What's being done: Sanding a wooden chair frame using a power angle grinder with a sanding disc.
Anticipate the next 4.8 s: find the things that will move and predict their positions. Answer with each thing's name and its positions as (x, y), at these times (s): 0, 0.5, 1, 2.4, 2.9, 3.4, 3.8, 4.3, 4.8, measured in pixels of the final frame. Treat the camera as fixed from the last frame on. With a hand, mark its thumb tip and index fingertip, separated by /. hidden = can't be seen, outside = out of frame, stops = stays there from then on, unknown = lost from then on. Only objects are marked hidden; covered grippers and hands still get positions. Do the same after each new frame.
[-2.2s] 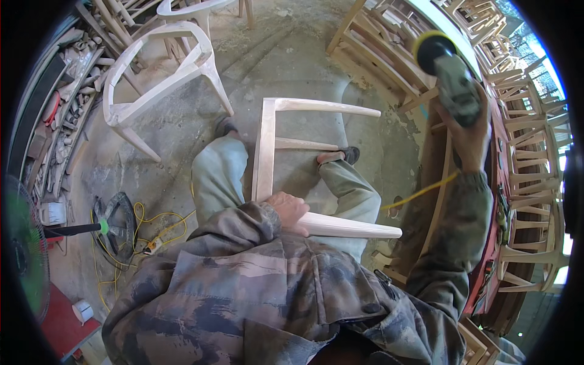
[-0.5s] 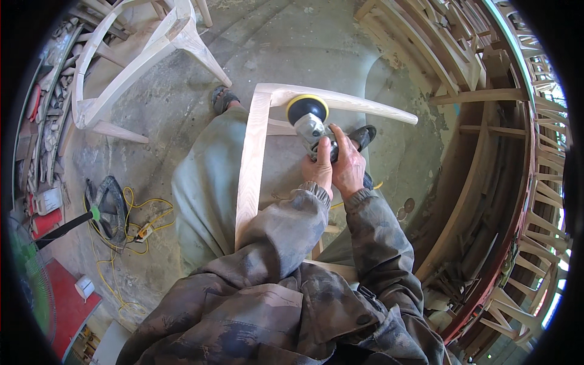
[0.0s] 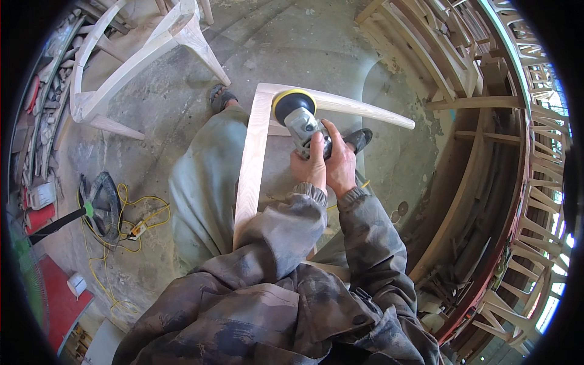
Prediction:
angle grinder with yellow sanding disc: (307, 131) (323, 127) (312, 124) (321, 114) (323, 110) (352, 115) (368, 105) (333, 92) (342, 92)
left hand: (316, 132)/(309, 140) (331, 128)/(325, 140) (329, 128)/(314, 138) (342, 129)/(333, 137) (341, 125)/(334, 133) (366, 135)/(358, 144) (401, 161)/(361, 121) (369, 129)/(325, 110) (370, 123)/(342, 102)
right hand: (314, 146)/(326, 120) (324, 143)/(340, 119) (320, 136)/(331, 110) (314, 138)/(339, 100) (316, 132)/(339, 97) (340, 136)/(370, 108) (354, 119)/(379, 106) (314, 104)/(339, 91) (324, 101)/(350, 90)

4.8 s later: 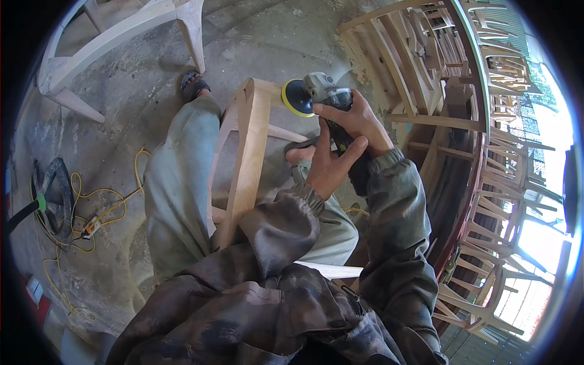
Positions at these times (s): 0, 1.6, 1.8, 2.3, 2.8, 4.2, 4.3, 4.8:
angle grinder with yellow sanding disc: (334, 103) (365, 144) (300, 127) (379, 158) (451, 246) (352, 265) (352, 266) (360, 272)
light wooden chair frame: (248, 161) (251, 159) (244, 160) (238, 155) (227, 153) (202, 132) (197, 123) (202, 109)
left hand: (362, 138)/(330, 112) (271, 139)/(242, 89) (242, 135)/(224, 95) (238, 160)/(214, 122) (222, 153)/(203, 115) (236, 40)/outside (231, 32)/outside (213, 81)/(200, 89)
right hand: (317, 109)/(336, 101) (347, 144)/(369, 143) (288, 143)/(324, 127) (366, 155)/(385, 160) (436, 239)/(454, 251) (380, 264)/(367, 244) (378, 266)/(365, 246) (383, 272)/(371, 257)

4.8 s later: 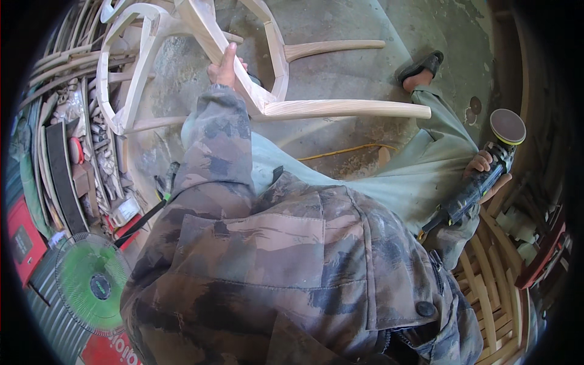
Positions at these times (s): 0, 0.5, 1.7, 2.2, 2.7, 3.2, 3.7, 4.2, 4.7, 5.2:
angle grinder with yellow sanding disc: (482, 178) (469, 138) (358, 94) (364, 98) (377, 90) (353, 96) (420, 84) (362, 86) (358, 92) (444, 82)
light wooden chair frame: (239, 66) (275, 64) (283, 62) (286, 61) (283, 55) (283, 57) (285, 58) (286, 59) (288, 64) (286, 59)
left hand: (235, 44)/(236, 54) (274, 44)/(270, 52) (281, 67)/(299, 73) (286, 68)/(303, 72) (271, 51)/(292, 58) (270, 49)/(290, 55) (263, 44)/(286, 51) (259, 31)/(282, 42) stops
right hand: (509, 178)/(491, 155) (480, 120)/(472, 115) (342, 106)/(373, 88) (349, 112)/(380, 92) (361, 102)/(393, 84) (339, 114)/(371, 89) (405, 98)/(434, 81) (348, 103)/(377, 72) (345, 111)/(374, 79) (422, 93)/(453, 79)

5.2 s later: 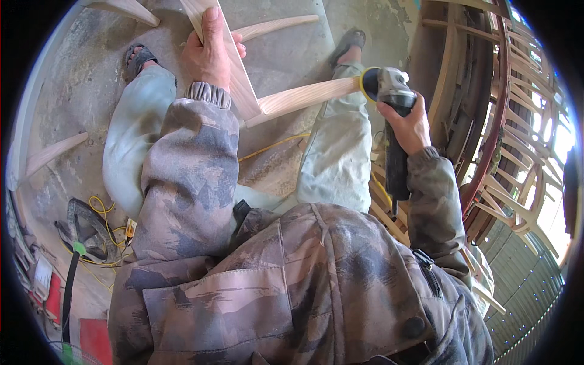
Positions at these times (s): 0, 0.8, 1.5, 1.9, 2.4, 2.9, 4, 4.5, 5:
angle grinder with yellow sanding disc: (397, 99) (387, 99) (378, 100) (364, 101) (319, 110) (374, 103) (346, 108) (314, 102) (321, 107)
light wooden chair frame: (233, 57) (234, 57) (230, 52) (236, 44) (225, 49) (221, 49) (222, 47) (232, 63) (225, 67)
left hand: (212, 8)/(225, 29) outside/(221, 14) outside/(219, 15) outside/(223, 7) outside/(216, 4) outside/(209, 7) (220, 41)/(230, 48) (239, 78)/(250, 81) (236, 84)/(247, 84)

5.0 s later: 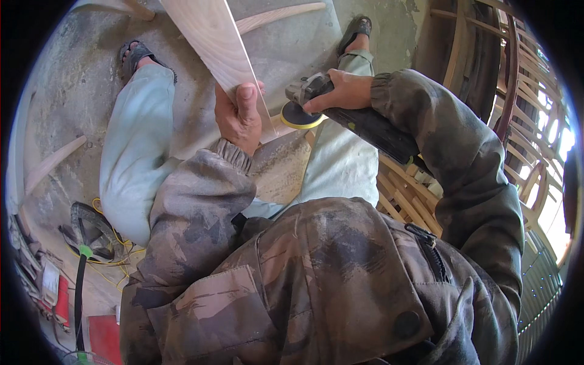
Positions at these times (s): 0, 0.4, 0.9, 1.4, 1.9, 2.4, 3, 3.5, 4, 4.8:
angle grinder with yellow sanding disc: (330, 102) (382, 101) (338, 100) (330, 106) (438, 106) (399, 125) (391, 109) (427, 148) (421, 149) (349, 132)
light wooden chair frame: (228, 62) (224, 56) (212, 42) (212, 33) (205, 14) (213, 31) (212, 25) (201, 6) (173, 32) (183, 25)
left hand: (242, 82)/(252, 79) (235, 74)/(246, 75) (212, 53)/(231, 59) (191, 24)/(212, 35) (203, 16)/(223, 26) outside/(215, 11) outside/(218, 4) (193, 10)/(230, 18) (132, 25)/(188, 29) (133, 39)/(183, 16)
right hand: (306, 111)/(331, 87) (360, 99)/(377, 83) (333, 119)/(358, 97) (328, 128)/(353, 97) (425, 108)/(437, 103) (382, 155)/(415, 109) (371, 133)/(406, 94) (453, 134)/(431, 130) (396, 171)/(436, 134) (324, 177)/(389, 99)

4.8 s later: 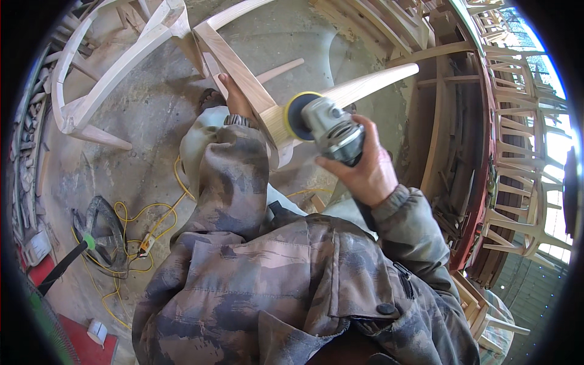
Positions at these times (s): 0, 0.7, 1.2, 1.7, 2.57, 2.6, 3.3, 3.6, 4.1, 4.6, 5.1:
angle grinder with yellow sanding disc: (336, 135) (323, 133) (392, 102) (426, 83) (339, 127) (325, 134) (380, 113) (317, 122) (355, 120) (382, 115) (321, 132)
light wooden chair frame: (245, 84) (242, 83) (247, 79) (240, 84) (238, 74) (238, 74) (237, 72) (233, 75) (229, 71) (226, 71) (222, 74)
left hand: (214, 79)/(244, 79) (218, 81)/(254, 85) (219, 79)/(250, 82) (217, 80)/(257, 89) (210, 70)/(248, 77) (209, 71)/(247, 78) (207, 68)/(248, 78) (202, 71)/(241, 80) (203, 65)/(244, 75) (199, 66)/(238, 77) (194, 72)/(235, 81)
right hand: (323, 161)/(357, 118) (323, 161)/(346, 119) (378, 119)/(401, 104) (403, 80)/(414, 73) (333, 148)/(364, 115) (323, 157)/(353, 119) (363, 129)/(392, 108) (313, 151)/(338, 112) (341, 142)/(371, 115) (365, 130)/(395, 112) (317, 162)/(346, 121)

